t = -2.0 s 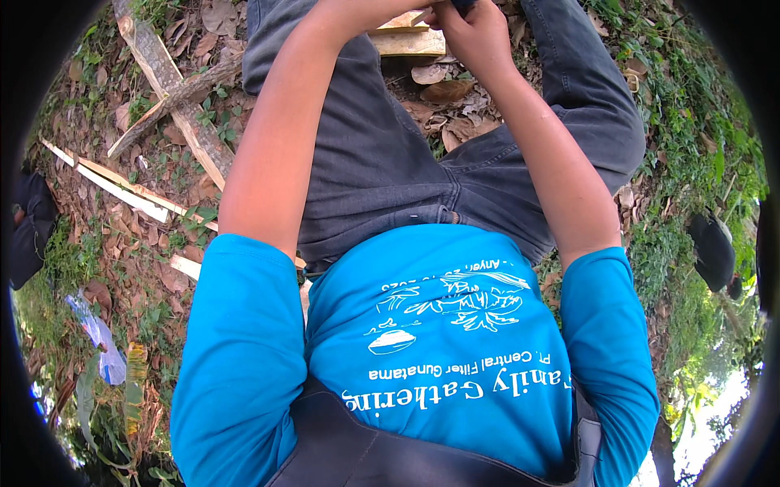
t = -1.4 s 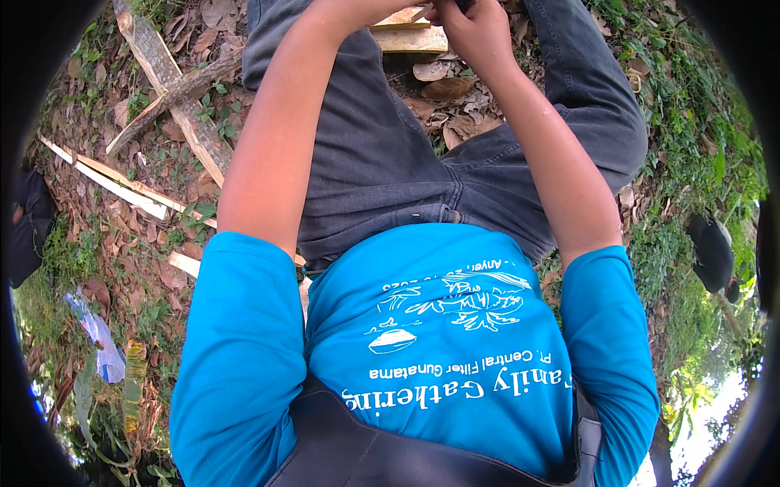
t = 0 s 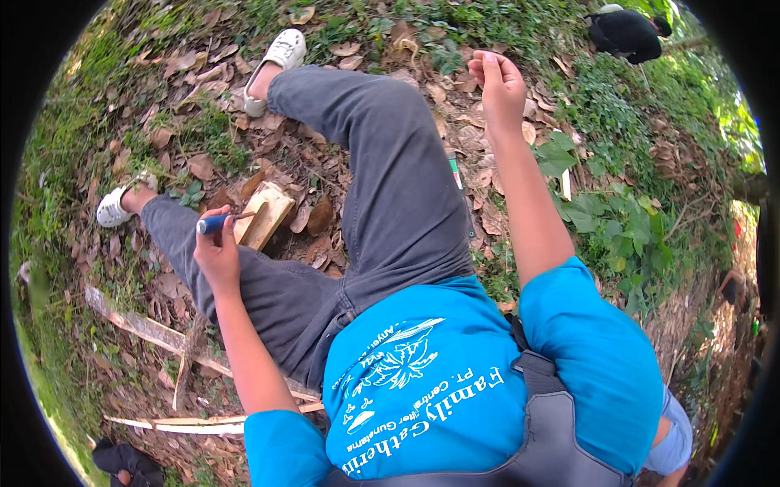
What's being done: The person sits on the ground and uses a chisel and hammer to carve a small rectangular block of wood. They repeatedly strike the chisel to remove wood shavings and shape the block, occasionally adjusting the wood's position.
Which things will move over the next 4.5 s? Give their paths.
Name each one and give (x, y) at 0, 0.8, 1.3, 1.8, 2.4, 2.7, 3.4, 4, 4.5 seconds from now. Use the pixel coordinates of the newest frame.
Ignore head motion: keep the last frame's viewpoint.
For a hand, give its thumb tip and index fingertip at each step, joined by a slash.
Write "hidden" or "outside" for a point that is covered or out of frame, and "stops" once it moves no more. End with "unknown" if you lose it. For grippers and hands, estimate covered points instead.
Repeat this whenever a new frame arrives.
blue-handled chisel: (223, 220) (229, 215) (231, 196) (233, 195) (232, 195) (234, 190) (236, 188) (231, 192) (218, 188)
green-handled claw hammer: (456, 177) (359, 185) (270, 200) (241, 226) (208, 225) (234, 211) (235, 220) (276, 179) (297, 208)
left hand: (229, 217)/(222, 208) (232, 213)/(225, 209) (241, 195)/(231, 191) (244, 198)/(233, 191) (247, 194)/(232, 192) (246, 192)/(233, 190) (250, 188)/(236, 187) (241, 195)/(228, 184) (225, 186)/(217, 182)
right hand: (480, 58)/(465, 59) (455, 166)/(455, 162) (319, 205)/(304, 190) (279, 206)/(265, 186) (264, 199)/(246, 180) (270, 196)/(260, 184) (269, 189)/(263, 179) (293, 189)/(298, 190) (308, 221)/(317, 215)

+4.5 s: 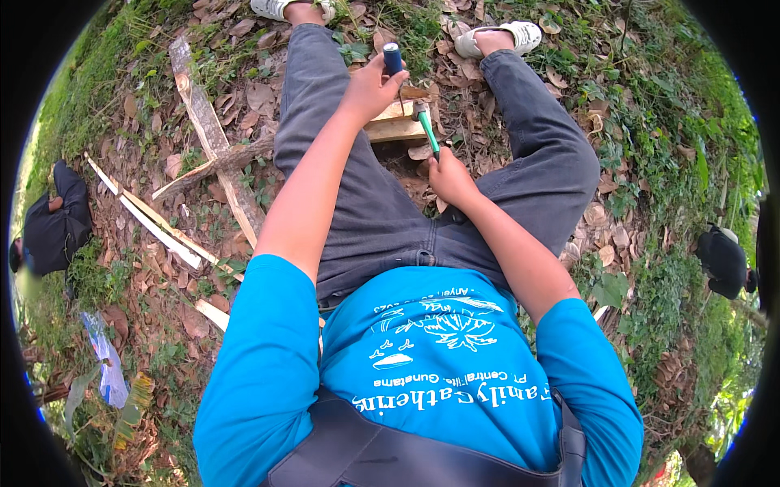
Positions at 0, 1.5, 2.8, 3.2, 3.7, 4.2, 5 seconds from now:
blue-handled chisel: (395, 68) (389, 77) (413, 75) (414, 76) (418, 72) (414, 84) (409, 83)
green-handled claw hammer: (433, 142) (432, 149) (437, 147) (435, 146) (436, 146) (432, 137) (473, 97)
left hand: (403, 72)/(397, 63) (406, 78)/(398, 76) (427, 79)/(417, 70) (427, 79)/(417, 70) (429, 78)/(418, 68) (429, 90)/(417, 79) (425, 89)/(412, 78)
right hand: (429, 159)/(438, 162) (426, 160)/(434, 163) (429, 159)/(440, 164) (428, 158)/(439, 165) (428, 158)/(438, 166) (425, 145)/(424, 143) (474, 103)/(467, 101)

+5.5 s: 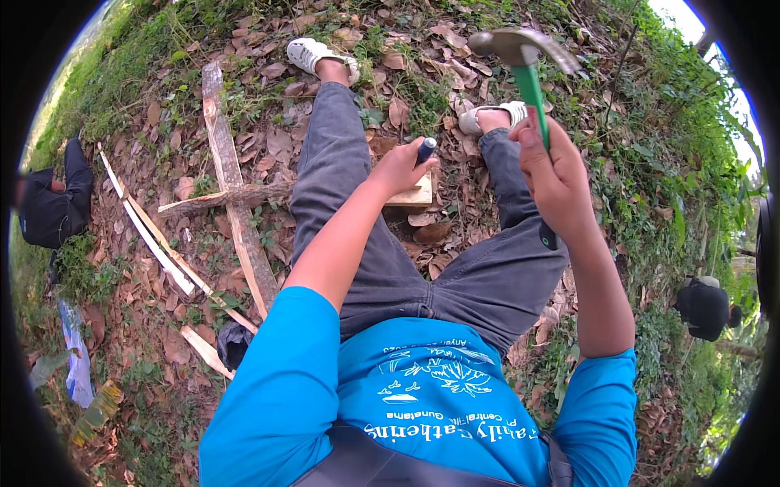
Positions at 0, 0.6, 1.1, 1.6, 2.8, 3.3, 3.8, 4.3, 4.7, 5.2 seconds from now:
blue-handled chisel: (423, 153) (433, 153) (425, 157) (410, 162) (428, 146) (429, 144) (430, 144) (428, 143) (435, 153) (432, 151)
green-handled claw hammer: (537, 122) (490, 175) (495, 177) (427, 213) (429, 214) (429, 214) (429, 214) (431, 216) (508, 160) (532, 139)
right hand: (519, 139)/(510, 148) (487, 171)/(489, 180) (475, 180)/(471, 187) (417, 214)/(416, 222) (419, 216)/(417, 222) (419, 216)/(418, 223) (418, 215)/(418, 223) (421, 216)/(417, 223) (500, 168)/(492, 156) (528, 150)/(514, 148)

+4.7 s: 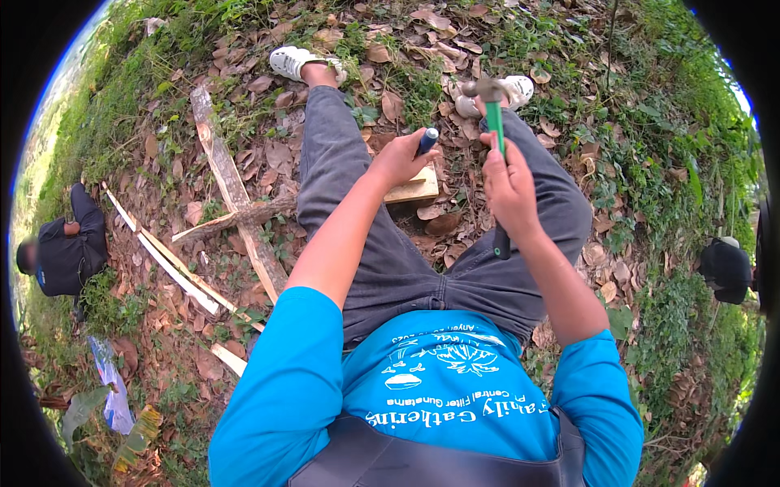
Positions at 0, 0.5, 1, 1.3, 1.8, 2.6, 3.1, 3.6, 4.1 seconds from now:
blue-handled chisel: (424, 145) (421, 143) (419, 143) (421, 144) (420, 140) (411, 117) (405, 104) (419, 133) (420, 178)
green-handled claw hammer: (497, 144) (515, 121) (567, 93) (513, 105) (494, 162) (425, 203) (424, 203) (463, 178) (440, 169)
long wood strip with bark on one side: (278, 206) (278, 206) (278, 206) (278, 206) (278, 206) (278, 206) (278, 206) (278, 206) (260, 217)
left hand: (435, 155)/(425, 141) (434, 153)/(424, 137) (432, 152)/(422, 140) (434, 153)/(421, 142) (434, 151)/(422, 140) (424, 121)/(417, 118) (417, 106)/(406, 102) (433, 136)/(423, 132) (386, 202)/(389, 176)
right hand: (490, 154)/(480, 141) (512, 135)/(498, 133) (536, 111)/(518, 113) (503, 116)/(495, 127) (474, 168)/(470, 173) (421, 213)/(428, 215) (419, 214)/(425, 216) (438, 169)/(450, 183) (411, 179)/(433, 174)

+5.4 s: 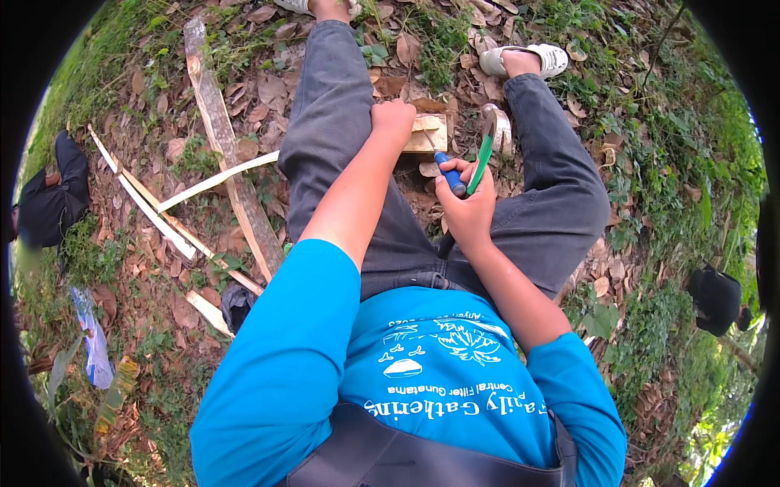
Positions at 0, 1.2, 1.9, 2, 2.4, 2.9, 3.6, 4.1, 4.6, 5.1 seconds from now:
blue-handled chisel: (448, 172) (459, 104) (450, 105) (452, 104) (451, 106) (450, 106) (453, 108) (452, 108) (447, 108) (429, 97)
green-handled claw hammer: (478, 173) (493, 97) (486, 94) (487, 93) (488, 93) (489, 95) (495, 97) (493, 97) (480, 93) (446, 97)
long wood strip with bark on one side: (262, 161) (266, 166) (267, 164) (268, 164) (267, 165) (268, 165) (267, 165) (267, 164) (267, 166) (268, 176)
left hand: (402, 122)/(404, 115) (409, 123)/(412, 116) (408, 119)/(412, 115) (408, 119)/(412, 115) (408, 119)/(413, 115) (409, 121)/(412, 115) (409, 118)/(412, 113) (409, 117)/(411, 114) (412, 116)/(412, 112) (435, 100)/(434, 74)
right hand: (439, 178)/(460, 178) (456, 93)/(475, 95) (449, 93)/(466, 93) (448, 93)/(466, 93) (449, 93)/(467, 95) (449, 95)/(468, 96) (457, 94)/(475, 95) (453, 95)/(472, 96) (439, 98)/(461, 97) (414, 97)/(434, 87)

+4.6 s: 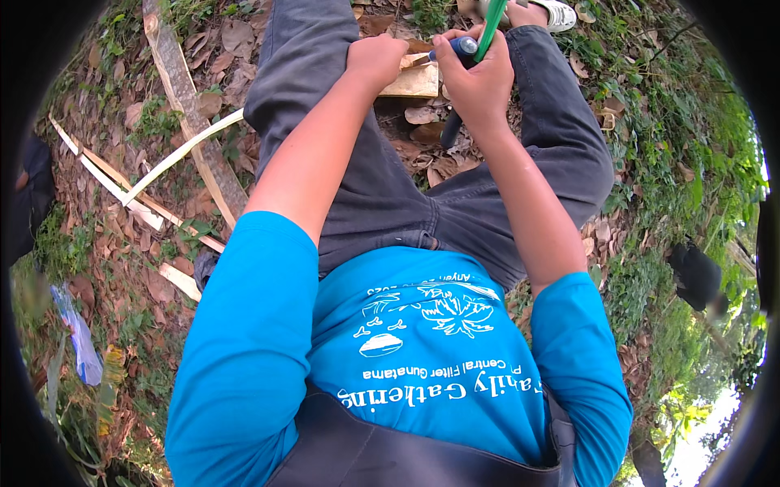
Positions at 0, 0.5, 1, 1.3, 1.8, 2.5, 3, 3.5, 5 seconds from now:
blue-handled chisel: (446, 51) (424, 38) (406, 28) (425, 30) (423, 33) (422, 34) (409, 27) outside (425, 21)
green-handled claw hammer: (486, 39) (445, 39) (562, 109) (499, 89) (498, 98) (484, 97) (498, 82) (427, 91) (429, 92)
left hand: (397, 57)/(397, 54) (431, 41)/(433, 12) (425, 47)/(423, 29) (436, 50)/(430, 32) (440, 54)/(430, 36) (434, 49)/(425, 35) (431, 41)/(423, 29) (421, 2)/outside (440, 36)/(437, 23)
right hand: (437, 40)/(463, 40) (407, 37)/(432, 26) (549, 62)/(568, 24) (493, 79)/(501, 38) (493, 93)/(503, 41) (473, 86)/(485, 36) (481, 75)/(485, 50) (422, 93)/(429, 76) (422, 92)/(427, 74)

